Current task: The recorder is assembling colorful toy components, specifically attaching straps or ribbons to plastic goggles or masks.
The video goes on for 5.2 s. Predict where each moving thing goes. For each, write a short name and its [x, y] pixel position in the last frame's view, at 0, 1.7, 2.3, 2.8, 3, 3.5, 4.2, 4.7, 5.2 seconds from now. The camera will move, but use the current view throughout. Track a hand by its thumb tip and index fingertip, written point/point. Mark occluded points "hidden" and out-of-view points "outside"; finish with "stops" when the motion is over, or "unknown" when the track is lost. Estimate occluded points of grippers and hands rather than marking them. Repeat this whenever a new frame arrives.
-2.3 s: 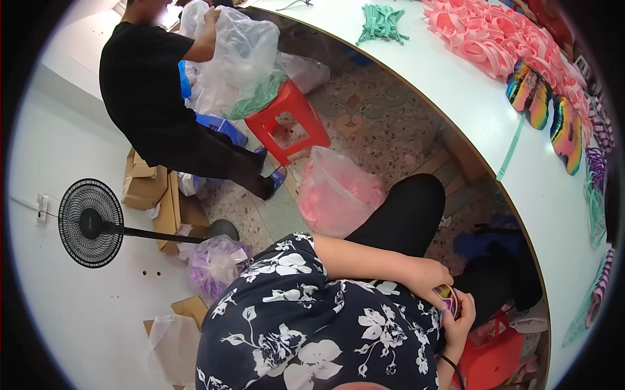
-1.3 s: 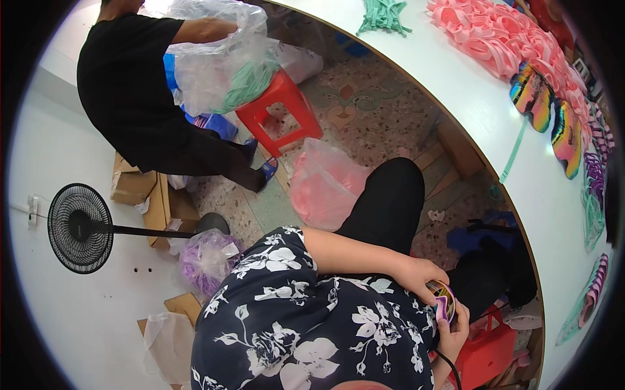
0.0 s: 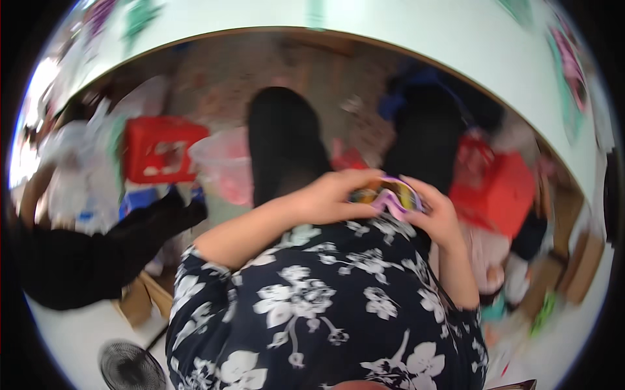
purple-rimmed mirrored goggles: [389, 196] [411, 193] [416, 190] [404, 188] [403, 192] [405, 192] [407, 189] stops
left hand: [372, 217]/[383, 177] [396, 215]/[403, 197] [410, 205]/[402, 192] [395, 207]/[392, 160] [391, 211]/[392, 169] [393, 210]/[394, 168] [395, 208]/[395, 167] [400, 208]/[399, 167] [403, 207]/[401, 168]
right hand: [402, 220]/[405, 179] [413, 208]/[410, 181] [426, 196]/[416, 171] [416, 203]/[416, 174] [412, 205]/[414, 175] [414, 205]/[414, 173] [418, 201]/[415, 169] stops

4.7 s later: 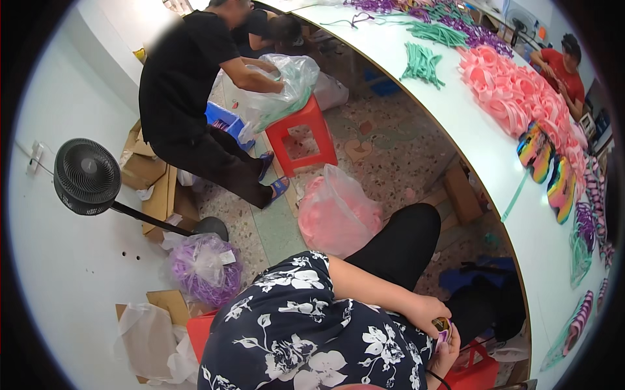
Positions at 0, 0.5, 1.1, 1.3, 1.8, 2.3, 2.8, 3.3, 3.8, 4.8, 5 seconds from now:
purple-rimmed mirrored goggles: [443, 331] [443, 330] [443, 330] [442, 329] [440, 330] [436, 332] [429, 330] [437, 330] stops
right hand: [442, 342]/[451, 324] [444, 339]/[453, 323] [443, 342]/[451, 323] [442, 341]/[451, 323] [435, 346]/[448, 327] [431, 345]/[446, 325] [420, 350]/[438, 327] [428, 341]/[445, 327] [435, 345]/[446, 336] [428, 346]/[447, 326] [427, 348]/[442, 326]

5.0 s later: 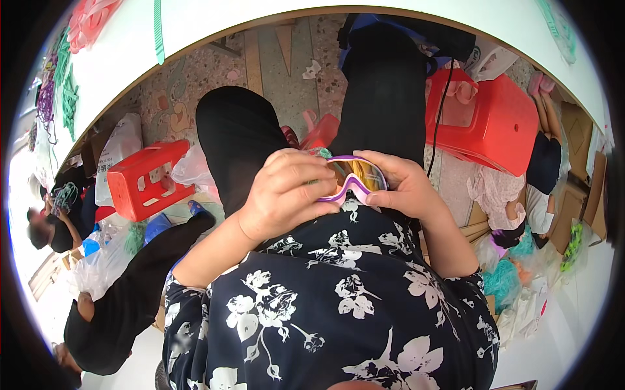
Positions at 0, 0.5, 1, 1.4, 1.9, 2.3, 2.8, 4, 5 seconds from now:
purple-rimmed mirrored goggles: [349, 178] [348, 175] [345, 182] [350, 174] [351, 171] [340, 178] [396, 172] hidden hidden
left hand: [333, 211]/[333, 182] [332, 200]/[334, 168] [339, 210]/[335, 157] [340, 188]/[335, 150] [342, 180]/[339, 148] [322, 191]/[329, 150] [328, 187]/[323, 116] [326, 152]/[324, 135] [93, 38]/[87, 33]
right hand: [367, 204]/[358, 156] [363, 202]/[355, 156] [359, 201]/[356, 155] [352, 183]/[361, 151] [351, 178]/[363, 151] [382, 139]/[366, 118] [419, 117]/[412, 98] unknown

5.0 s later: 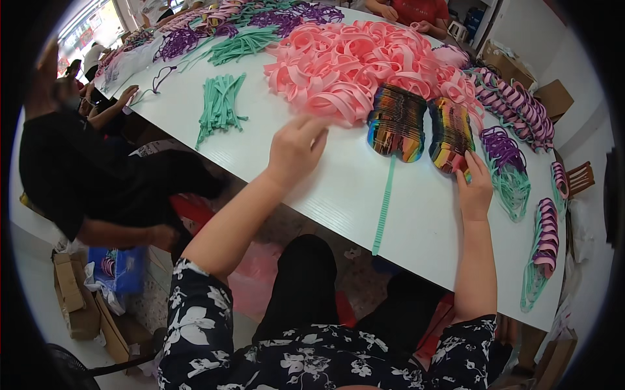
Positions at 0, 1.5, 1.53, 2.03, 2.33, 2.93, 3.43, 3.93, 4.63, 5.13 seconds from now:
pink rubber goggle gasket: [327, 115] [379, 310] [379, 312] [386, 330] [377, 316] [389, 311] [385, 318] [385, 320] [373, 327] [370, 328]
rainbow mirrored lens: [453, 160] [415, 313] [415, 315] [400, 332] [408, 318] [390, 314] [389, 318] [388, 320] [376, 326] [372, 327]
left hand: [321, 132]/[325, 122] [359, 330]/[361, 324] [356, 329]/[359, 323] [379, 321]/[389, 308] [384, 304]/[381, 307] [392, 304]/[391, 304] [392, 306]/[393, 304] [382, 321]/[393, 308] [377, 348]/[391, 319] [371, 348]/[386, 321]
right hand: [461, 171]/[468, 151] [441, 316]/[427, 290] [437, 315]/[424, 290] [410, 342]/[400, 321] [412, 329]/[416, 309] [394, 331]/[409, 319] [392, 334]/[408, 322] [391, 335]/[406, 324] [381, 342]/[395, 329] [381, 343]/[393, 330]

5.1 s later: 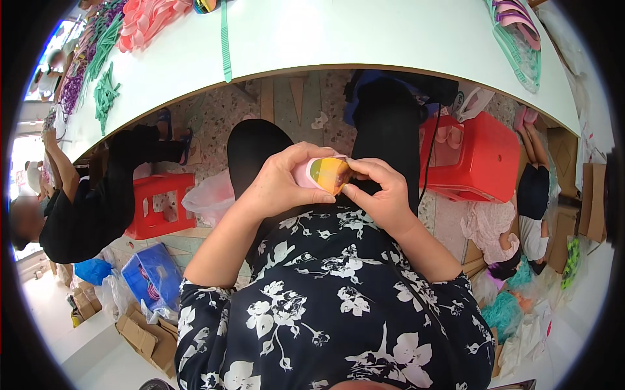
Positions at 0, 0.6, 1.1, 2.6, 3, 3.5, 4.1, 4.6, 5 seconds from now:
pink rubber goggle gasket: [315, 173] [319, 172] [327, 180] [320, 184] [325, 185] [329, 186] [325, 186] [325, 181] [328, 170]
rainbow mirrored lens: [331, 175] [329, 177] [332, 188] [320, 181] [330, 182] [334, 183] [328, 183] [327, 176] [330, 165]
left hand: [331, 198]/[331, 155] [331, 204]/[330, 158] [323, 217]/[329, 167] [313, 203]/[314, 160] [327, 196]/[322, 164] [323, 193]/[318, 164] [315, 192]/[307, 166] [307, 181]/[300, 161] [318, 176]/[304, 151]
right hand: [347, 188]/[350, 164] [347, 187]/[348, 163] [354, 185]/[347, 160] [337, 214]/[340, 175] [345, 212]/[340, 171] [356, 166]/[340, 164] [359, 168]/[342, 166] [377, 180]/[356, 169] [377, 172]/[360, 152]

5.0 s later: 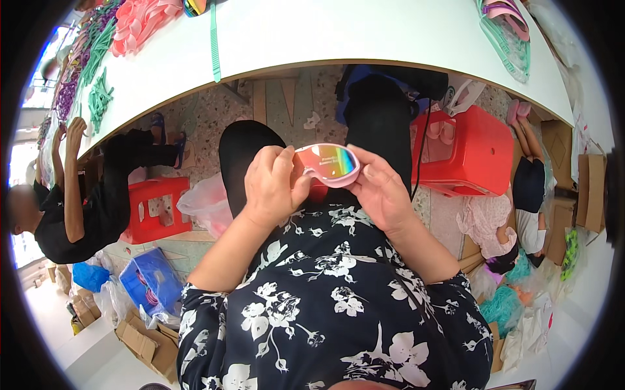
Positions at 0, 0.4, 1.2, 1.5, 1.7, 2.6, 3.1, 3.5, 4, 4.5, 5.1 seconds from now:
pink rubber goggle gasket: [317, 166] [322, 155] [328, 155] [335, 163] [339, 163] [340, 165] [341, 178] [335, 184] [329, 175] [353, 136] [346, 140]
rainbow mirrored lens: [318, 161] [323, 150] [330, 149] [337, 157] [340, 157] [343, 159] [342, 175] [338, 183] [333, 176] [357, 134] [351, 139]
left hand: [307, 172]/[292, 147] [318, 165]/[297, 141] [328, 166]/[305, 141] [338, 180]/[312, 148] [351, 184]/[315, 147] [344, 179]/[321, 148] [332, 186]/[323, 164] [328, 194]/[321, 167] [322, 165]/[318, 156] [256, 129]/[274, 128] [322, 152]/[325, 140]
right hand: [366, 166]/[348, 147] [372, 164]/[357, 138] [364, 167]/[351, 155] [348, 170]/[341, 154] [342, 172]/[343, 151] [347, 166]/[337, 156] [351, 204]/[353, 155] [333, 189]/[339, 167] [325, 192]/[337, 165] [383, 118]/[365, 130] [374, 125]/[355, 136]

